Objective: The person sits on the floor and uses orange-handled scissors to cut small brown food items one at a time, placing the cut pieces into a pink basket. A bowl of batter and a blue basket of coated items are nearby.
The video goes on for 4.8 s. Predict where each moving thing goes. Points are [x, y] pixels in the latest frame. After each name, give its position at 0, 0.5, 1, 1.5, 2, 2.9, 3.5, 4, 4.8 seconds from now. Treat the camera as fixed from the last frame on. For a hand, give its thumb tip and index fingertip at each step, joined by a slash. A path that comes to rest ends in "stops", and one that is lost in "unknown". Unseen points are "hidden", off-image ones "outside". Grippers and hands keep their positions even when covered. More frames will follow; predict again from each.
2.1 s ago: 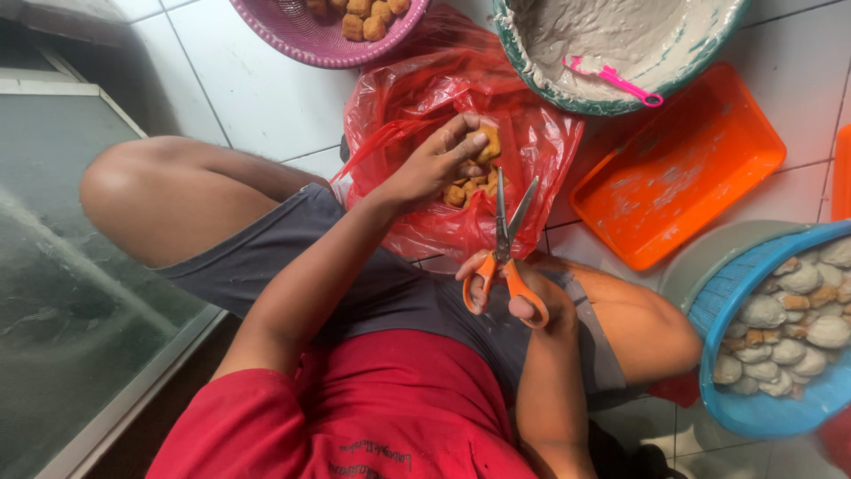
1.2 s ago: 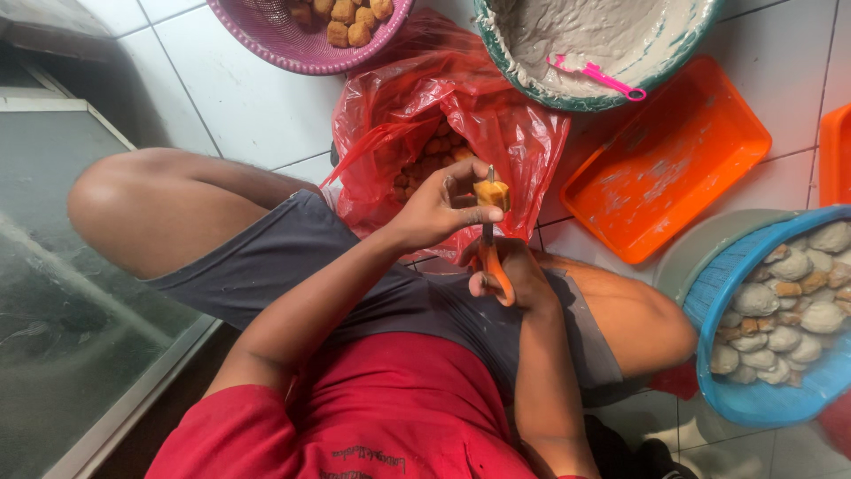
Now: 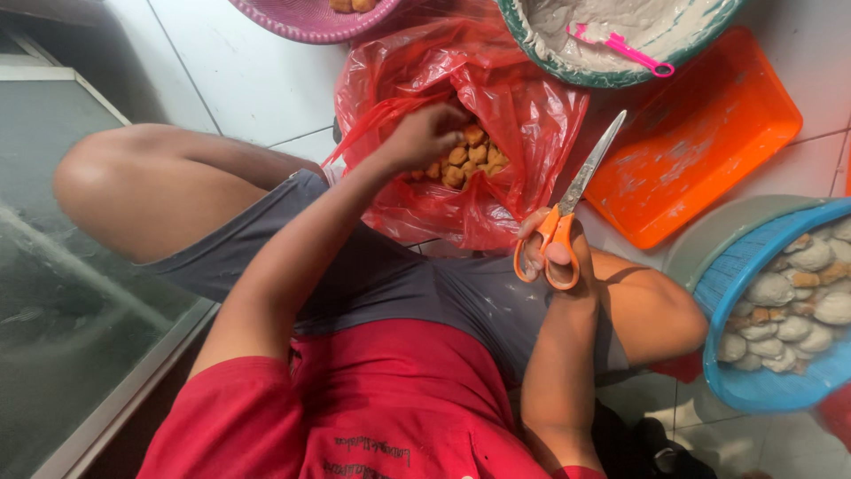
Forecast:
orange-handled scissors: [564, 210] [541, 216] [501, 222] [506, 229] [503, 223] [493, 197] [585, 191] [549, 190] [519, 234]
small brown fried tofu piece: hidden hidden [503, 115] [521, 160] [510, 162] [499, 171] hidden hidden hidden
left hand: [456, 139]/[458, 121] [458, 150]/[453, 141] [484, 120]/[503, 104] [511, 166]/[517, 141] [499, 166]/[508, 146] [498, 184]/[504, 156] [473, 136]/[474, 118] [470, 129]/[457, 90] [524, 110]/[534, 65]
right hand: [564, 260]/[524, 235] [538, 258]/[505, 239] [521, 281]/[461, 245] [521, 295]/[464, 258] [476, 274]/[472, 245] [467, 217]/[467, 206] [531, 211]/[544, 195] [504, 218]/[519, 181] [559, 299]/[459, 236]

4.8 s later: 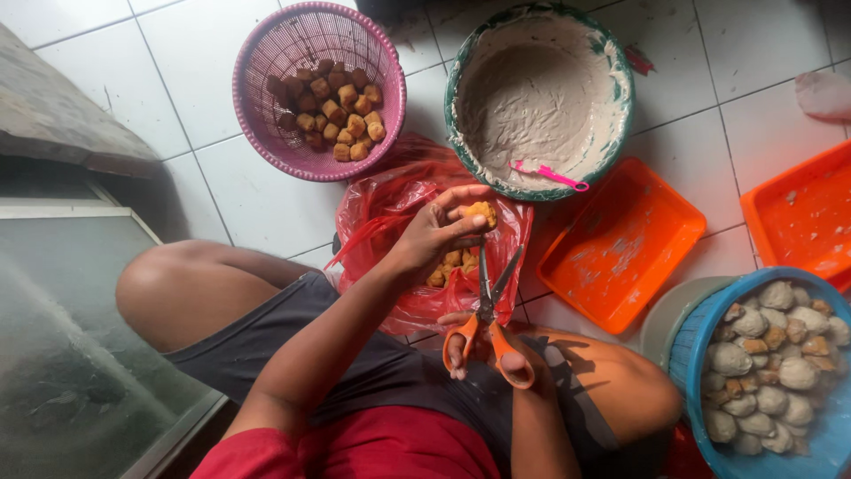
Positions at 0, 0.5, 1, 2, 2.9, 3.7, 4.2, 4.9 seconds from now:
orange-handled scissors: [485, 311] [490, 299] [479, 283] [528, 279] [476, 284] [491, 288] [489, 286] [489, 272]
small brown fried tofu piece: [480, 214] [499, 261] [487, 248] hidden hidden hidden hidden hidden
small brown fried tofu piece: hidden hidden hidden hidden [458, 207] [501, 240] [489, 238] hidden
left hand: [479, 220]/[484, 191] [496, 268]/[500, 243] [475, 244]/[484, 238] [454, 221]/[459, 210] [446, 192]/[460, 200] [499, 242]/[501, 236] [496, 246]/[485, 226] [362, 145]/[329, 126]
right hand: [520, 360]/[440, 319] [471, 328]/[460, 314] [468, 297]/[455, 293] [507, 288]/[500, 282] [488, 319]/[445, 288] [469, 317]/[458, 297] [491, 288]/[472, 288] [470, 289]/[466, 279]

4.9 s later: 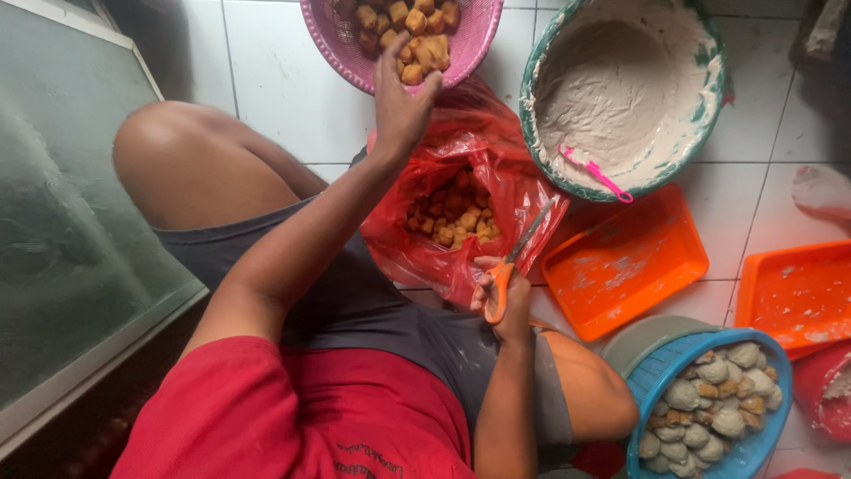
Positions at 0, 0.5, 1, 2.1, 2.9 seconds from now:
orange-handled scissors: [509, 262] [551, 273] [529, 271] [509, 272] [556, 289]
small brown fried tofu piece: hidden hidden [502, 195] [544, 234] hidden
left hand: [433, 78]/[406, 40] [457, 190]/[462, 173] [511, 187]/[501, 197] [544, 254]/[550, 222] [475, 229]/[475, 210]
right hand: [486, 272]/[481, 260] [529, 284]/[517, 269] [513, 303]/[490, 266] [502, 276]/[485, 269] [536, 304]/[525, 291]

